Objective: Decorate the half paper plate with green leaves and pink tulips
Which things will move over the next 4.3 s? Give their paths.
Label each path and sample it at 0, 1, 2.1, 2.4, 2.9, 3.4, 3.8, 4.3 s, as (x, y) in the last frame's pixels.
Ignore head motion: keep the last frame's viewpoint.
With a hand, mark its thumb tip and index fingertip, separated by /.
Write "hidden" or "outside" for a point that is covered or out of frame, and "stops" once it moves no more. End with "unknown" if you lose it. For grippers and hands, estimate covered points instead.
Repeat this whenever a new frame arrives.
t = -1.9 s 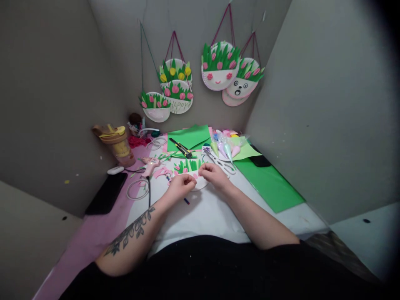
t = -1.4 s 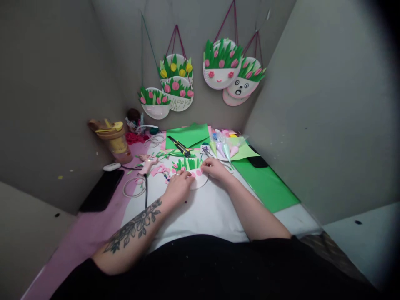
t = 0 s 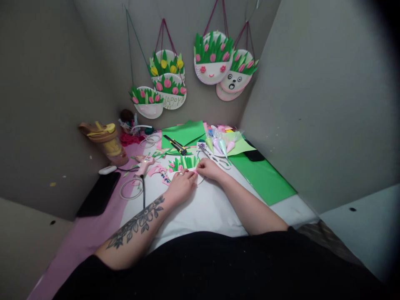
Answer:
left hand: (195, 184)/(198, 176) (194, 183)/(198, 175) (194, 183)/(198, 175) (194, 183)/(198, 175) (194, 183)/(198, 175) (194, 183)/(198, 175) (194, 182)/(197, 174) (191, 171)/(189, 176)

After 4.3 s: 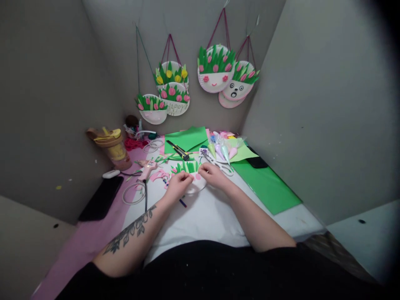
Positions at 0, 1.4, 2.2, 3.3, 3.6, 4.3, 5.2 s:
white-handled scissors: (220, 165) (182, 186) hidden (182, 186) (183, 184) stops
pink paper tulip: (192, 176) (171, 165) (171, 167) (170, 168) stops
left hand: (194, 177)/(192, 182) (169, 163)/(170, 169) (170, 167)/(172, 171) (169, 167)/(171, 172) (168, 166)/(170, 173) stops
right hand: (202, 171)/(202, 174) (183, 202)/(181, 198) unknown

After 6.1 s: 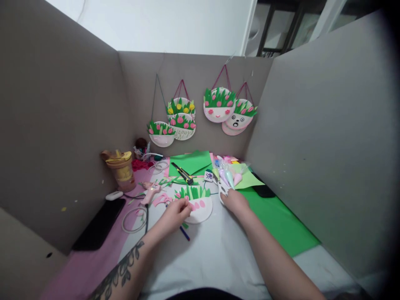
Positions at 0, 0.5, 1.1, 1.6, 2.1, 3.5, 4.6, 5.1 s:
white-handled scissors: (221, 187) (226, 194) stops
pink paper tulip: (190, 204) (196, 206) (203, 199) stops
left hand: (191, 207)/(187, 213) (194, 209)/(191, 216) (194, 219)/(195, 223) (197, 216)/(202, 209) (201, 219)/(204, 210) (203, 220)/(206, 209) stops
right hand: (221, 194)/(226, 197) (202, 205)/(201, 206) (203, 204)/(205, 206) (205, 198)/(205, 201) (205, 198)/(204, 202) (206, 199)/(200, 201) (208, 200)/(201, 201) (208, 201)/(201, 202)

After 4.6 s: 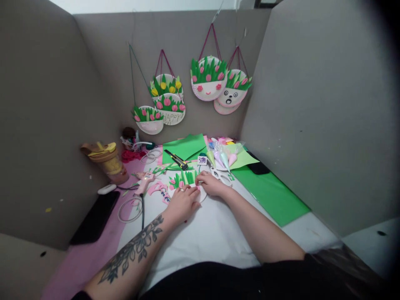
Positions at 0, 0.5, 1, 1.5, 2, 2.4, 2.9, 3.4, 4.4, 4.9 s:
left hand: (199, 203)/(201, 192) (199, 203)/(202, 192) (199, 203)/(202, 191) (191, 194)/(194, 186) (148, 191)/(149, 194) (170, 198)/(168, 201) (172, 196)/(170, 200) (188, 189)/(188, 191) (184, 189)/(184, 188) (185, 190)/(185, 189)
right hand: (203, 184)/(196, 185) (203, 184)/(196, 185) (209, 179)/(202, 179) (210, 179)/(203, 179) (211, 178)/(204, 178) (196, 189)/(192, 188) (195, 188)/(193, 188) (191, 183)/(193, 186) (190, 188)/(190, 188) (189, 188)/(190, 187)

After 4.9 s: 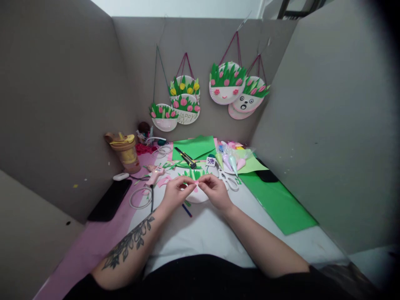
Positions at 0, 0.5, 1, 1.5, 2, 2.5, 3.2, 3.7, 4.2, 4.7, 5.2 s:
pink paper tulip: (196, 183) (197, 182) (197, 182) (196, 182) (192, 181) (191, 181) (192, 182) (198, 184) (196, 184) (196, 183) (189, 177)
left hand: (195, 185)/(195, 185) (196, 184)/(194, 184) (195, 185)/(194, 186) (195, 184)/(193, 186) (194, 182)/(186, 182) (193, 182)/(186, 181) (194, 182)/(192, 187) (196, 184)/(194, 186) (195, 182)/(192, 188) (196, 182)/(194, 187) (187, 177)/(187, 180)
right hand: (199, 184)/(200, 183) (199, 182)/(200, 184) (199, 182)/(201, 184) (199, 182)/(201, 184) (203, 178)/(208, 176) (199, 181)/(202, 186) (202, 181)/(204, 186) (199, 183)/(202, 188) (199, 185)/(201, 188) (196, 183)/(198, 188) (224, 182)/(229, 184)

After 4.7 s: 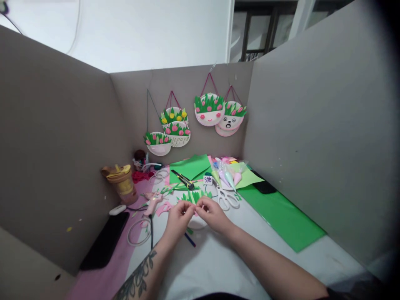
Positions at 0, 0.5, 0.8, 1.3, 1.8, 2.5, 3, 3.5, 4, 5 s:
white-handled scissors: (225, 196) (223, 195) (224, 194) (205, 195) (194, 210) (192, 209) (192, 210) (194, 210) (194, 209) (197, 207)
pink paper tulip: (195, 207) (187, 201) (182, 199) (182, 182) (183, 189) stops
left hand: (195, 206)/(194, 212) (186, 201)/(186, 204) (182, 199)/(183, 202) (181, 180)/(182, 183) (181, 186)/(182, 189) stops
right hand: (195, 207)/(198, 213) (225, 200)/(231, 202) (226, 201)/(232, 203) (205, 213)/(204, 208) (193, 226)/(195, 225) (191, 226)/(194, 226) (191, 225)/(193, 227) (194, 225)/(195, 226) (194, 224)/(197, 226) (200, 224)/(202, 222)

